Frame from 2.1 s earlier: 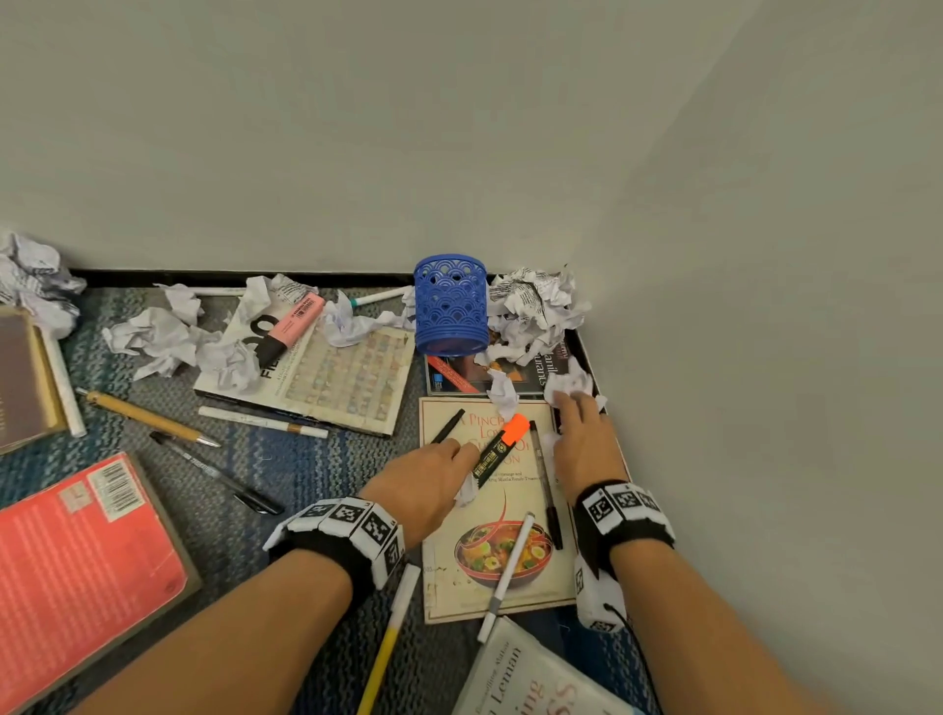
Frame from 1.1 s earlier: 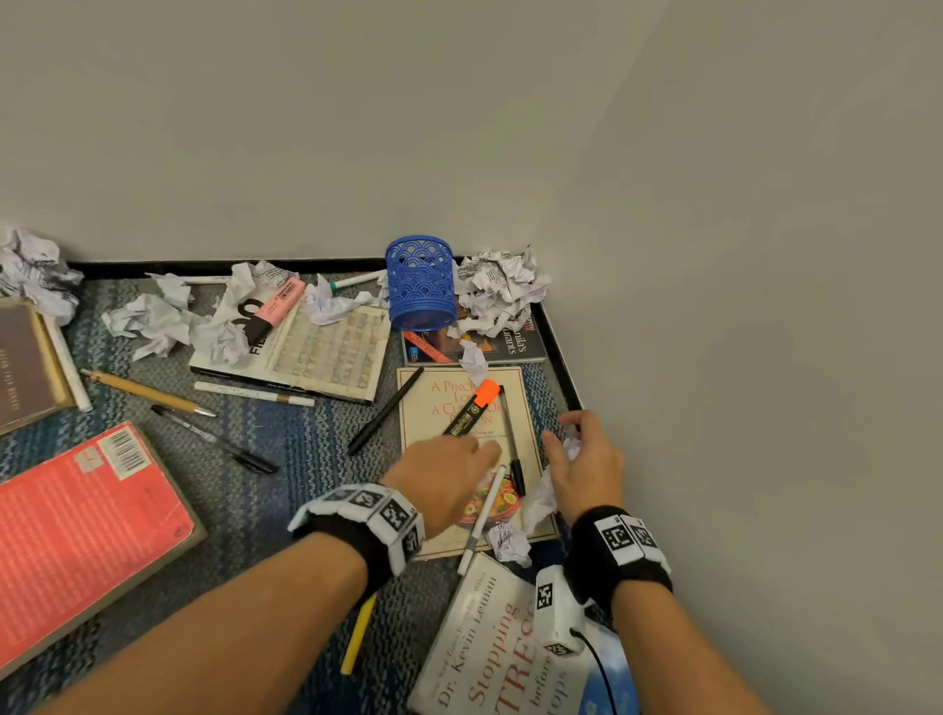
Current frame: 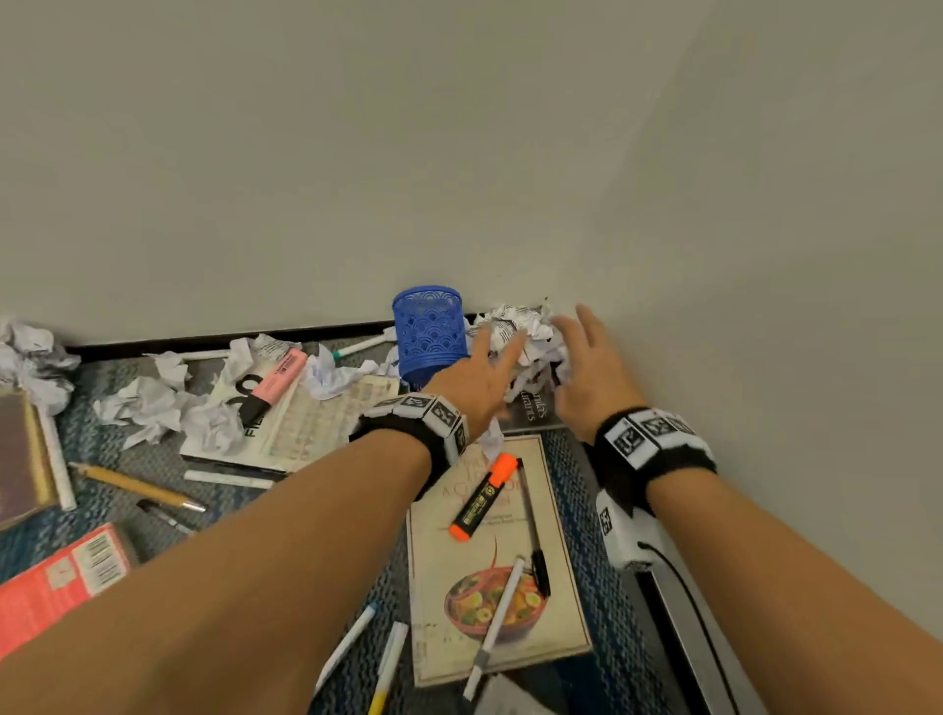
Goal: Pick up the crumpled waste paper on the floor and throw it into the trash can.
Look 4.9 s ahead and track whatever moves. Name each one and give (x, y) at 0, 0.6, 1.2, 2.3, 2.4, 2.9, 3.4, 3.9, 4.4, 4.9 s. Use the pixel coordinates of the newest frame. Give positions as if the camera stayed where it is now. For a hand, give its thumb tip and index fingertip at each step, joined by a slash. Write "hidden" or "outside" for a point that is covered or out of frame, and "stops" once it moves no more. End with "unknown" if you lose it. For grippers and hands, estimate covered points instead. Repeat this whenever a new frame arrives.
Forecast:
large bunch of crumpled paper: (530, 346) (520, 389) (566, 478) hidden hidden hidden hidden hidden hidden hidden
crumpled white paper wad: (572, 608) (572, 608) (572, 608) (572, 608) (572, 608) (572, 608) (572, 608) (572, 608) (552, 643) hidden
small crumpled white paper: hidden hidden hidden (600, 641) (600, 641) (600, 641) (600, 641) (600, 641) (600, 641) (574, 639)
small white paper scrap: (491, 439) (491, 439) (491, 439) (491, 439) (491, 439) (491, 439) (491, 439) (491, 439) (491, 439) (453, 528)
left hand: (496, 404)/(520, 327) (498, 421)/(495, 364) (505, 437)/(469, 462) unknown
right hand: (564, 392)/(553, 320) (514, 415)/(501, 370) (606, 513)/(617, 516) unknown

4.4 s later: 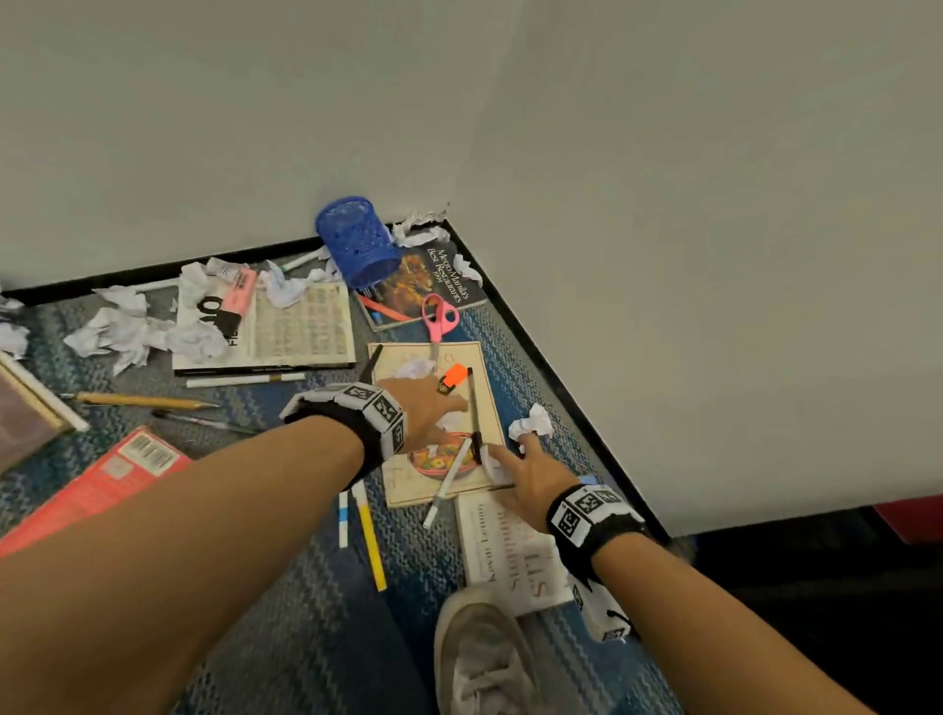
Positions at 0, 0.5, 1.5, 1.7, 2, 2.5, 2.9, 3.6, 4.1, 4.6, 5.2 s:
blue plastic pen holder: (358, 240) (358, 240) (359, 241) (385, 253) (415, 287) stops
twisted printed paper strip: (420, 231) (420, 231) (420, 231) (420, 231) (420, 231) (420, 231) (416, 225) (398, 245) (434, 232) (411, 226) (393, 233)
small white paper scrap: (467, 268) (467, 268) (456, 265) (451, 268) (447, 258) (476, 227) (450, 249) (449, 263) (448, 273) (440, 261) (430, 247)
crumpled white paper piece: hidden hidden hidden hidden (359, 238) (359, 238) (359, 238) (359, 238) (386, 239) hidden hidden
crumpled bluish-white paper: (286, 286) (286, 286) (286, 286) (286, 286) (286, 286) (286, 286) (336, 259) hidden hidden (342, 315) (325, 336)
left hand: (452, 435)/(462, 404) (440, 375)/(424, 351) (328, 219)/(324, 201) (350, 225)/(349, 223) (390, 267)/(407, 260) (318, 174)/(292, 207) (363, 261)/(335, 219) (328, 253)/(317, 256) (392, 247)/(380, 215) (348, 254)/(348, 255) (309, 275)/(323, 259)
right hand: (495, 493)/(489, 445) (514, 404)/(529, 403) (456, 274)/(463, 263) (457, 273)/(464, 269) (451, 263)/(457, 274) (464, 217)/(484, 205) (433, 216)/(431, 214) (416, 234)/(416, 226) (426, 232)/(433, 235) (409, 231)/(418, 230) (419, 216)/(427, 222)

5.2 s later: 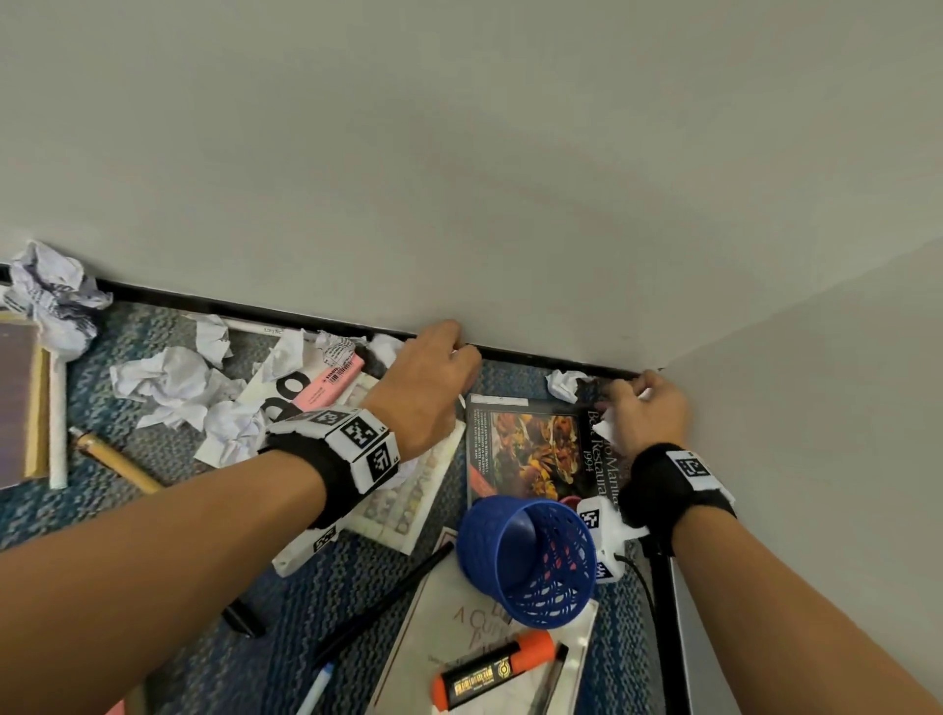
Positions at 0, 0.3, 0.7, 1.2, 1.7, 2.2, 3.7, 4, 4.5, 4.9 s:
twisted printed paper strip: (566, 385) (564, 391) (603, 362) hidden hidden hidden hidden hidden hidden hidden
small white paper scrap: (604, 427) (584, 459) (597, 425) hidden hidden hidden hidden hidden hidden hidden
crumpled bluish-white paper: (405, 472) (398, 476) (357, 443) (86, 475) (41, 473) outside hidden hidden hidden hidden
crumpled printed paper piece: (302, 351) (302, 351) (302, 351) (302, 351) (305, 341) (362, 351) (286, 350) (242, 387) (244, 355) (172, 302)
large crumpled white paper: (171, 385) (171, 385) (171, 385) (171, 385) (158, 390) (142, 364) hidden hidden hidden hidden
crumpled white paper ball: (236, 429) (236, 429) (236, 429) (236, 429) (236, 429) (257, 505) (232, 396) hidden hidden hidden
crumpled paper with dark print: (56, 295) (56, 295) (56, 295) (56, 295) (56, 295) (56, 295) (108, 306) (117, 331) stops
left hand: (425, 400)/(454, 388) (437, 383)/(448, 362) (406, 321)/(400, 311) (145, 410)/(104, 322) (99, 442)/(109, 409) (250, 514)/(198, 360) (178, 372)/(182, 328) (203, 368)/(227, 326) (85, 373)/(22, 365) outside
right hand: (613, 382)/(620, 396) (550, 396)/(565, 386) (575, 371)/(584, 384) (305, 418)/(274, 336) (308, 391)/(300, 314) (333, 355)/(353, 362) (253, 365)/(270, 343) (193, 405)/(256, 352) (204, 360)/(211, 383) (127, 351)/(128, 333)

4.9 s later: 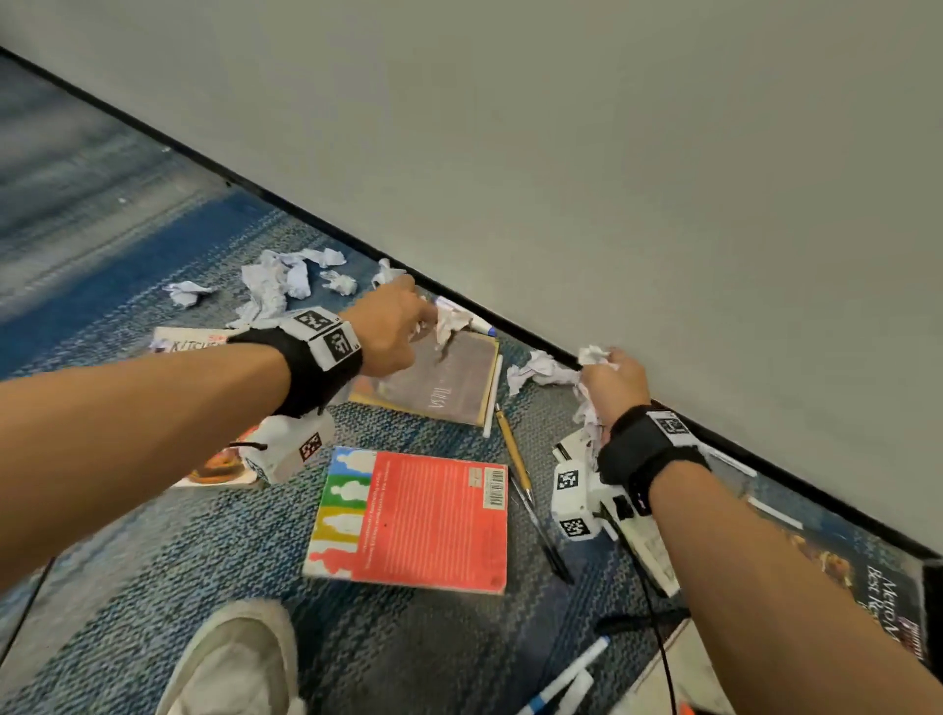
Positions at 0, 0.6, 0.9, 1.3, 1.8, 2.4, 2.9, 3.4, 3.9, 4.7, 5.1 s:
crumpled printed paper piece: (594, 358) (588, 411) (588, 382) (569, 362) hidden hidden hidden hidden hidden hidden hidden
crumpled paper with dark print: (541, 372) (541, 372) (541, 372) (534, 367) (530, 363) (420, 326) (471, 332) (468, 364) (533, 357) (930, 601) hidden
crumpled bluish-white paper: (417, 309) (414, 306) (431, 326) (416, 302) (420, 306) (338, 350) (346, 345) hidden hidden (799, 461) hidden
pointy crumpled white paper: (387, 273) (387, 273) (387, 273) (387, 273) (387, 273) (387, 273) (387, 273) (429, 287) (470, 314) stops
left hand: (399, 347)/(411, 349) (428, 351)/(416, 345) (433, 321)/(430, 307) (430, 319)/(417, 321) (446, 354)/(456, 317) (339, 294)/(329, 295) (364, 296)/(351, 287) (405, 288)/(407, 287) (415, 280)/(409, 287) (826, 519)/(792, 525) unknown
right hand: (582, 376)/(579, 368) (574, 410)/(600, 407) (583, 388)/(594, 394) (552, 360)/(557, 352) (509, 354)/(529, 355) (398, 323)/(407, 317) (439, 316)/(458, 315) (440, 356)/(452, 358) (498, 376)/(512, 371) (818, 600)/(893, 657) unknown

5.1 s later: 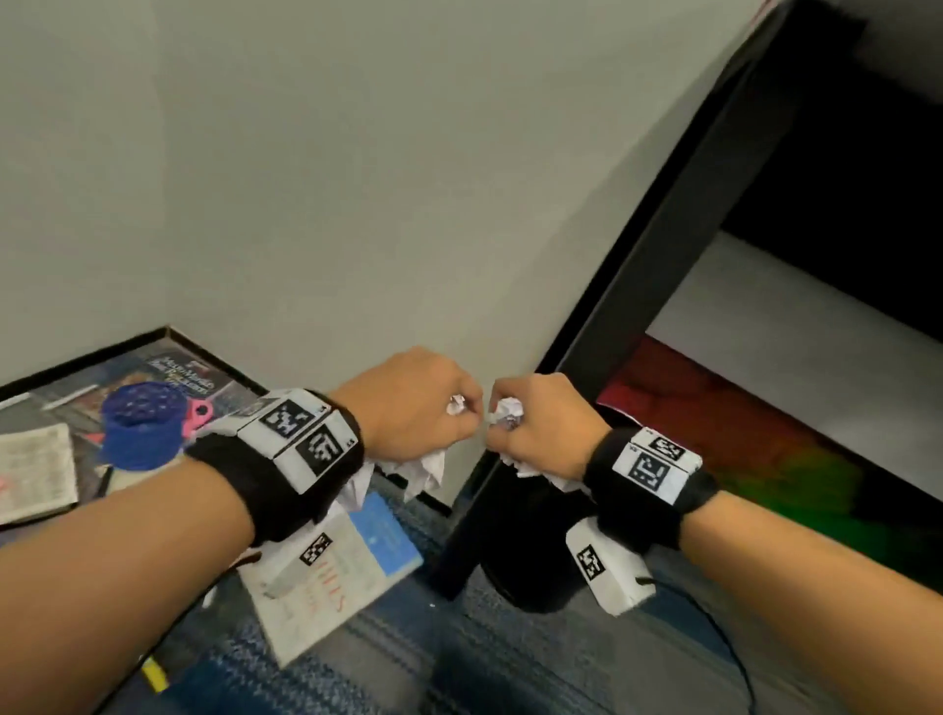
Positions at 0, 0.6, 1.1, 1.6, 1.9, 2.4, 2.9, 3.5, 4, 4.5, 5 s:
crumpled paper with dark print: (508, 413) (676, 438) hidden hidden hidden hidden hidden hidden hidden hidden hidden
crumpled bluish-white paper: (457, 404) (657, 433) hidden hidden hidden hidden hidden hidden hidden hidden hidden
long white paper strip: (418, 470) (487, 483) (531, 492) (490, 596) (490, 596) (493, 609) (595, 524) hidden hidden hidden hidden
left hand: (476, 416)/(481, 422) (685, 417)/(663, 404) (643, 387)/(628, 425) (627, 467)/(609, 475) (513, 516)/(501, 506) (536, 510)/(492, 502) (525, 500)/(489, 495) (389, 555)/(375, 511) outside unknown
right hand: (484, 435)/(499, 428) (665, 403)/(656, 416) (632, 445)/(625, 434) (589, 576)/(589, 575) (480, 644)/(467, 602) (503, 635)/(480, 610) (605, 562)/(607, 564) (510, 499)/(501, 494) outside unknown

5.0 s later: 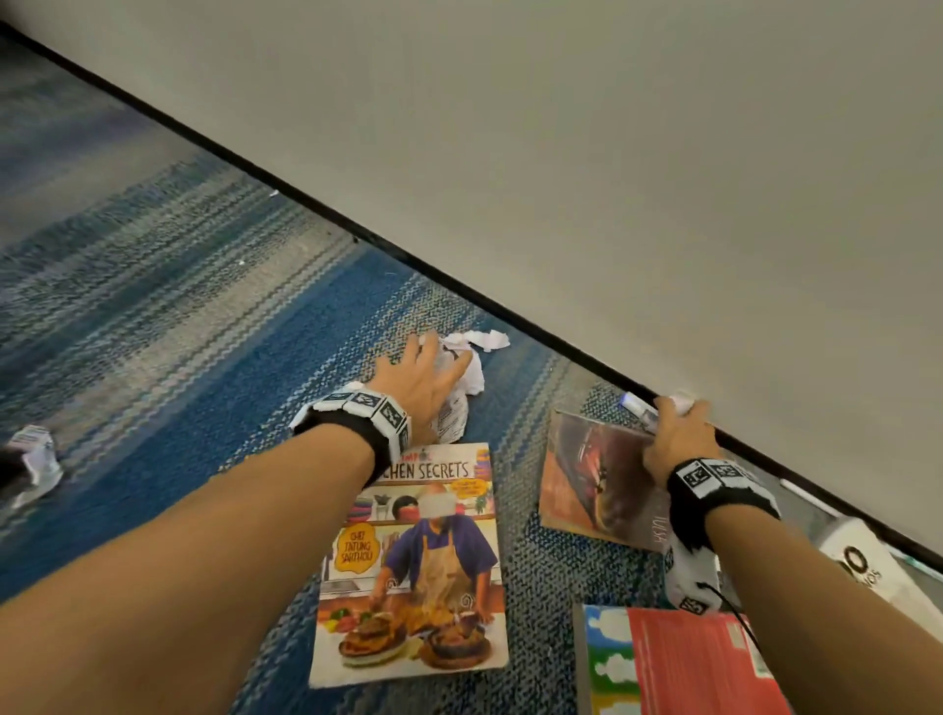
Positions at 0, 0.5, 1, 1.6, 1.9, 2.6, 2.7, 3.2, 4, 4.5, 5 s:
pointy crumpled white paper: (679, 404) (597, 398) hidden hidden hidden hidden hidden hidden hidden hidden hidden
large crumpled white sheet: (457, 386) (468, 396) (351, 388) (433, 389) (413, 356) (319, 428) (351, 440) (548, 478) hidden hidden hidden
short crumpled paper strip: (480, 341) (480, 341) (468, 358) (496, 370) hidden hidden hidden hidden hidden hidden hidden
crumpled lined paper scrap: (34, 461) (34, 461) (34, 461) (34, 461) (34, 461) (276, 457) (313, 457) (515, 453) hidden hidden hidden
left hand: (442, 435)/(465, 344) (461, 401)/(455, 383) (316, 369)/(319, 361) (412, 403)/(408, 380) (403, 366)/(391, 336) (45, 491)/(80, 427) (27, 478)/(50, 450) (506, 469)/(498, 445) unknown
right hand: (656, 449)/(659, 412) (592, 399)/(601, 394) (472, 366)/(477, 346) (470, 369)/(492, 381) (394, 299)/(340, 338) (277, 431)/(291, 431) (309, 449)/(320, 450) (513, 459)/(501, 461) unknown

